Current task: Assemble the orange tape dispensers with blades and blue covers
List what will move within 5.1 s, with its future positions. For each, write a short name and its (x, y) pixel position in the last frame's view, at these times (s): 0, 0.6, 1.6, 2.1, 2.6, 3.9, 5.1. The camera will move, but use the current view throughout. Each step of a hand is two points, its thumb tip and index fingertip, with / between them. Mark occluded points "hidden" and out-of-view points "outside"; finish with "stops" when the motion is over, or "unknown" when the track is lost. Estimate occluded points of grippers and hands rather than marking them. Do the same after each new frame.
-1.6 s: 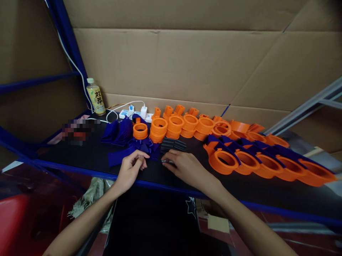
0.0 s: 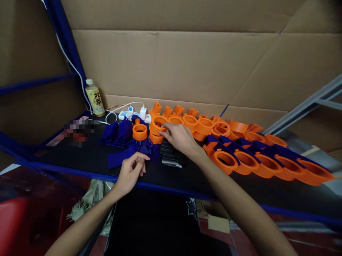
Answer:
orange tape dispenser body: (158, 122) (144, 178) (146, 186) (149, 190) (147, 191) (145, 189) (145, 189)
serrated metal blade: (171, 164) (171, 164) (168, 163) (161, 155) (152, 154) stops
left hand: (144, 157)/(149, 158) (136, 151)/(150, 151) (151, 157)/(154, 159) (155, 161)/(156, 158) (154, 161)/(156, 158) stops
right hand: (162, 132)/(163, 128) (164, 195)/(157, 190) (177, 163)/(176, 164) (166, 156)/(166, 157) (158, 156)/(156, 156) (186, 161)/(184, 155) (186, 164)/(186, 160)

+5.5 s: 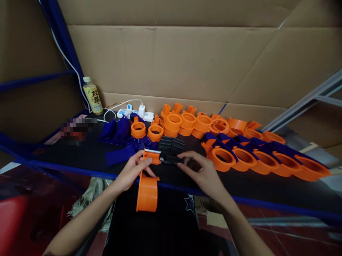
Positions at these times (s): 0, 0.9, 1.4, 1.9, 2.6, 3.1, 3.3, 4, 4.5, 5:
orange tape dispenser body: (148, 186) (149, 188) (140, 188) (139, 189) (139, 190) (140, 187) (141, 185) (142, 183) stops
serrated metal blade: (152, 151) (151, 152) (147, 152) (148, 153) (148, 154) (144, 151) (142, 150) (140, 147) stops
black plastic roller: (171, 159) (151, 156) (146, 156) (147, 158) (148, 159) (144, 155) (143, 154) (141, 151) stops
small blue side cap: hidden hidden hidden hidden (147, 145) (152, 142) (157, 149) (152, 154) (151, 158) (154, 159)
left hand: (153, 158)/(154, 156) (154, 161)/(152, 156) (149, 157)/(148, 156) (150, 158)/(149, 157) (150, 157)/(150, 157) (146, 154)/(146, 155) (145, 153)/(147, 153) (144, 150)/(145, 150) stops
right hand: (179, 162)/(179, 157) (162, 162)/(158, 157) (164, 153)/(158, 145) (151, 148)/(147, 147) (142, 146)/(141, 141) (155, 139)/(151, 131) (162, 147)/(156, 140) (155, 160)/(149, 146) (152, 160)/(150, 150) (152, 164)/(150, 151)

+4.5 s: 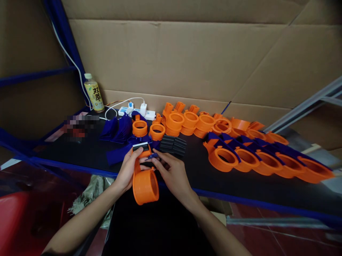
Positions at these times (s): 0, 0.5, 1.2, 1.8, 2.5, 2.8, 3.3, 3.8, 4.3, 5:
orange tape dispenser body: (145, 181) (146, 181) (144, 183) (143, 183) (142, 187) (143, 188) (145, 188) (138, 193) (125, 205) (133, 192)
serrated metal blade: (140, 144) (141, 146) (143, 148) (143, 147) (148, 150) (148, 151) (149, 152) (149, 153) (140, 165) (132, 157)
black plastic roller: (141, 149) (142, 150) (144, 152) (144, 151) (147, 154) (148, 155) (148, 157) (147, 158) (136, 168) (127, 161)
small blue side cap: (153, 157) (157, 159) (160, 149) (164, 150) (157, 157) (157, 158) (158, 159) (153, 167) (140, 178) (135, 171)
curved blue cover: (118, 155) (118, 155) (118, 155) (118, 155) (118, 155) (118, 155) (118, 155) (118, 155) (122, 153) (141, 132)
left hand: (144, 148)/(145, 146) (145, 149)/(145, 147) (146, 151)/(147, 149) (146, 150)/(149, 149) (152, 158)/(151, 155) (153, 161)/(152, 156) (153, 164)/(153, 155) (156, 169)/(152, 156) (146, 176)/(142, 169) (139, 168)/(143, 155)
right hand: (154, 160)/(152, 149) (154, 163)/(153, 150) (163, 153)/(159, 142) (167, 158)/(162, 143) (160, 164)/(155, 148) (160, 165)/(155, 148) (160, 166)/(155, 150) (158, 170)/(157, 157) (142, 159)/(136, 156) (149, 140)/(149, 139)

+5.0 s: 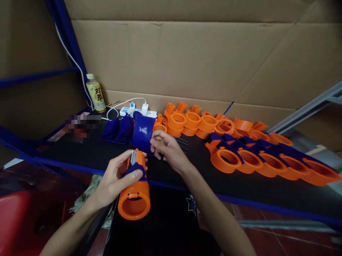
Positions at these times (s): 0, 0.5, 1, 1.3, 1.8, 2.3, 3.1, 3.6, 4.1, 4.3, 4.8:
orange tape dispenser body: (135, 193) (147, 190) (151, 194) (155, 187) (158, 189) (163, 195) (162, 194) (171, 192) (209, 157) (205, 155) (204, 151)
serrated metal blade: (133, 158) (137, 156) (141, 155) (143, 157) (146, 161) (150, 165) (151, 174) hidden hidden hidden hidden
black plastic roller: (129, 162) hidden hidden hidden hidden hidden (148, 174) hidden hidden hidden hidden
small blue side cap: (136, 171) (141, 160) (145, 164) (144, 159) (146, 162) (154, 182) (155, 193) (155, 164) (202, 137) (199, 136) (199, 135)
curved blue cover: (143, 132) (162, 165) (160, 172) (165, 161) (167, 175) (174, 186) (173, 196) (176, 176) (216, 147) (212, 145) (212, 143)
left hand: (140, 169)/(144, 156) (147, 159)/(149, 154) (154, 166)/(153, 159) (149, 159)/(151, 152) (151, 161)/(151, 153) (166, 188)/(162, 160) (165, 202)/(164, 164) (163, 163)/(159, 152) (156, 162)/(160, 154) (156, 161)/(161, 157) (159, 164)/(163, 163)
right hand: (150, 141)/(150, 139) (172, 162)/(165, 151) (162, 167)/(155, 151) (165, 168)/(159, 152) (161, 178)/(158, 159) (168, 169)/(165, 166) (170, 173)/(170, 177) (165, 207)/(174, 177) (200, 159)/(211, 146) (198, 156)/(209, 145) (194, 151)/(203, 139)

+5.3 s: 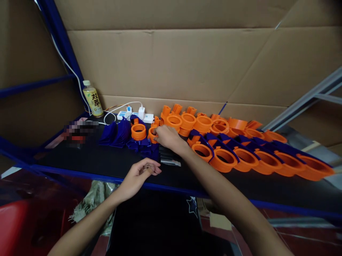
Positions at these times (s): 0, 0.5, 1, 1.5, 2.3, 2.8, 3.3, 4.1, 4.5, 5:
orange tape dispenser body: (154, 133) (154, 121) (135, 173) (141, 184) (143, 187) (142, 185) (141, 182) (141, 182) (144, 181) (145, 183)
serrated metal blade: hidden hidden (171, 163) (165, 162) (153, 154) (148, 151) (146, 149) stops
black plastic roller: hidden hidden hidden hidden hidden hidden hidden (165, 147) (163, 148) (147, 154)
left hand: (155, 166)/(160, 165) (149, 160)/(155, 162) (124, 147)/(136, 140) (146, 156)/(150, 154) (152, 161)/(152, 157) (147, 155)/(151, 154) (143, 152)/(149, 153) (144, 152)/(148, 153) (144, 153)/(148, 152) (145, 155)/(148, 153)
right hand: (157, 136)/(156, 136) (156, 130)/(153, 127) (150, 191)/(146, 186) (174, 162)/(171, 164) (161, 155)/(161, 156) (158, 151)/(153, 150) (174, 149)/(171, 145) (169, 148)/(166, 144) (167, 151)/(163, 146) (154, 156)/(148, 150)

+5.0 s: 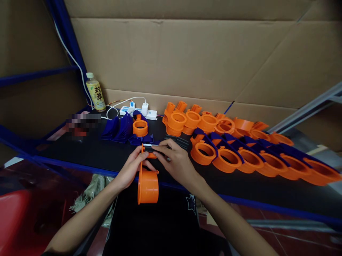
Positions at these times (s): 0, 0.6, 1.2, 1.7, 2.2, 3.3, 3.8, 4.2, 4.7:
orange tape dispenser body: (148, 180) (143, 181) (135, 181) (136, 179) (140, 181) (134, 184) (140, 183) (145, 182) (146, 185)
serrated metal blade: (149, 145) (148, 145) (142, 144) (139, 142) (140, 144) (143, 144) (143, 145) (145, 146) (146, 148)
black plastic roller: (150, 150) (145, 150) (141, 148) (139, 146) (142, 148) (146, 148) (146, 149) (146, 150) (146, 152)
small blue side cap: hidden hidden (152, 140) (155, 136) (155, 148) (157, 150) (156, 150) (157, 151) (157, 154)
left hand: (149, 152)/(151, 150) (147, 153)/(149, 150) (136, 142)/(150, 154) (134, 142)/(149, 153) (144, 147)/(146, 147) (143, 146)/(152, 150) (147, 148)/(151, 148) (149, 150)/(149, 149) (152, 156)/(150, 152)
right hand: (157, 152)/(151, 147) (157, 155)/(148, 150) (152, 137)/(149, 133) (156, 130)/(152, 128) (153, 142)/(149, 139) (158, 155)/(152, 141) (160, 155)/(153, 141) (160, 158)/(153, 142) (161, 161)/(152, 146)

